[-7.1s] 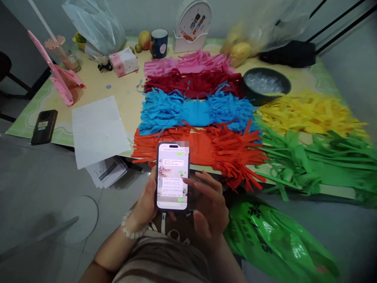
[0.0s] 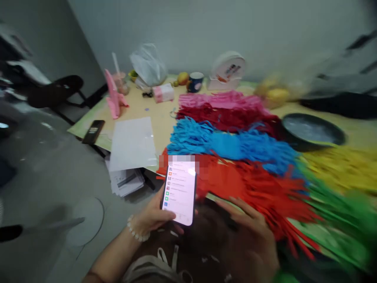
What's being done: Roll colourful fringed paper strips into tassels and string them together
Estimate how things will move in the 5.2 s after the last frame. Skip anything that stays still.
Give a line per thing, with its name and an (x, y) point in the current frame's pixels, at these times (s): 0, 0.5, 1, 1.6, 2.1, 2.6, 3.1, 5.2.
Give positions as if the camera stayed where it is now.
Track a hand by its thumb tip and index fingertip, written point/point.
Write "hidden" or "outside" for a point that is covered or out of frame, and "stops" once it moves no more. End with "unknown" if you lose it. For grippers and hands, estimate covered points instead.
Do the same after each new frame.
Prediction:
smartphone with lit screen: (180, 191) (106, 163) (97, 145) (193, 191) (187, 185) (189, 187) (189, 185) (70, 133)
left hand: (176, 216)/(179, 179) (101, 162)/(114, 159) (89, 145)/(106, 141) (176, 190)/(185, 174) (169, 183)/(184, 172) (171, 185)/(184, 173) (172, 182)/(186, 173) (68, 130)/(70, 132)

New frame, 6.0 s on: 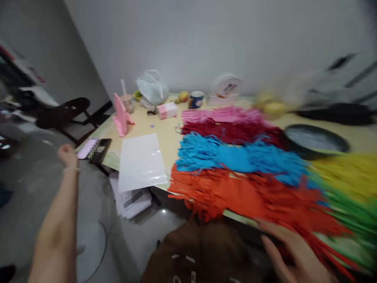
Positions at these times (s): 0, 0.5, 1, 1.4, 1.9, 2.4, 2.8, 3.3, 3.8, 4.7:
orange fringed paper strip: (240, 195) (240, 195) (253, 192) (261, 197) (189, 156) (167, 177) (243, 228) (262, 232) (271, 230) (277, 242)
right hand: (273, 237)/(267, 225) (259, 214)/(250, 206) (262, 208)/(259, 210) (268, 215)/(256, 207) (249, 191)/(242, 175) (315, 244)/(308, 236) (255, 234)/(238, 221) (294, 232)/(288, 230) (312, 246)/(314, 250) (322, 249)/(318, 269)

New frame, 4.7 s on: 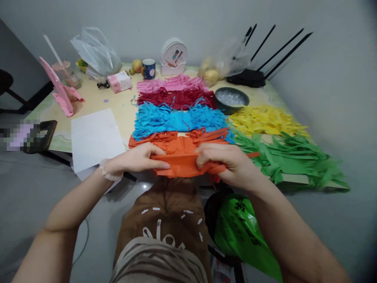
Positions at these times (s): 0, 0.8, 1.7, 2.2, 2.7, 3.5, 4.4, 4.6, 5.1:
orange fringed paper strip: (180, 165) (177, 157) (180, 157) (179, 158) (176, 158) (179, 156) (177, 159) (177, 159) (175, 175)
left hand: (171, 168)/(156, 170) (165, 160)/(149, 160) (171, 157)/(162, 161) (159, 161)/(162, 162) (165, 158)/(160, 155) (164, 155)/(166, 157) (167, 157)/(168, 157) (167, 160)/(169, 159) (168, 173)/(175, 173)
right hand: (204, 161)/(202, 173) (186, 157)/(202, 158) (194, 158)/(203, 162) (196, 161)/(196, 164) (191, 161)/(191, 160) (192, 159)/(191, 159) (188, 159)/(184, 157) (187, 161)/(183, 161) (190, 179)/(178, 183)

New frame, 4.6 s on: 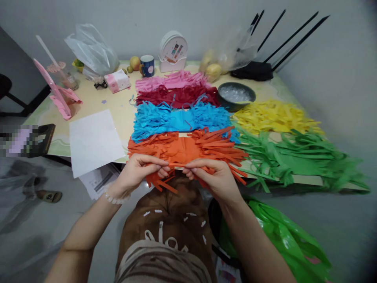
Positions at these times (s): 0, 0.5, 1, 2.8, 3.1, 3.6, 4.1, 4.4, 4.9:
orange fringed paper strip: (177, 165) (175, 184) (186, 191) hidden (172, 166) (161, 182) (161, 188) (163, 188) (163, 182)
left hand: (166, 167)/(169, 165) (168, 182)/(175, 181) (169, 187)/(177, 187) unknown
right hand: (187, 168)/(183, 167) (191, 189)/(179, 194) (182, 186)/(175, 188) (231, 86)/(227, 89) (178, 148)/(177, 150) (169, 164)/(171, 168) (171, 165)/(172, 170) stops

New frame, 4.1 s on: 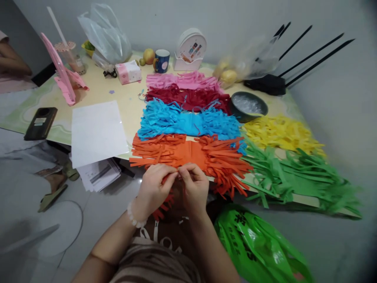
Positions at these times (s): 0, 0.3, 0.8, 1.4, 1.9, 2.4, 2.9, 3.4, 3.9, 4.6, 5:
orange fringed paper strip: (170, 193) (171, 192) (171, 186) (172, 188) (87, 151) (100, 93) (108, 91) stops
blue fringed paper strip: (190, 123) (190, 123) (190, 123) (190, 123) (190, 123) (190, 123) (190, 123) (190, 114) (133, 60) (175, 149) (195, 168)
left hand: (176, 174)/(179, 177) (175, 173)/(180, 172) (180, 178)/(175, 171) (178, 178)/(176, 174) (82, 120)/(80, 121) (124, 90)/(120, 90) (187, 127)/(188, 128) (185, 105)/(187, 105) (131, 34)/(129, 54) (157, 158)/(157, 162) (181, 163)/(169, 162)
right hand: (179, 168)/(180, 173) (179, 168)/(179, 170) (181, 167)/(180, 171) (178, 170)/(179, 173) (200, 159)/(196, 166) (207, 151)/(203, 157) (206, 132)/(201, 133) (184, 129)/(183, 118) (194, 110)/(195, 106) (184, 155)/(172, 142) (219, 170)/(211, 173)

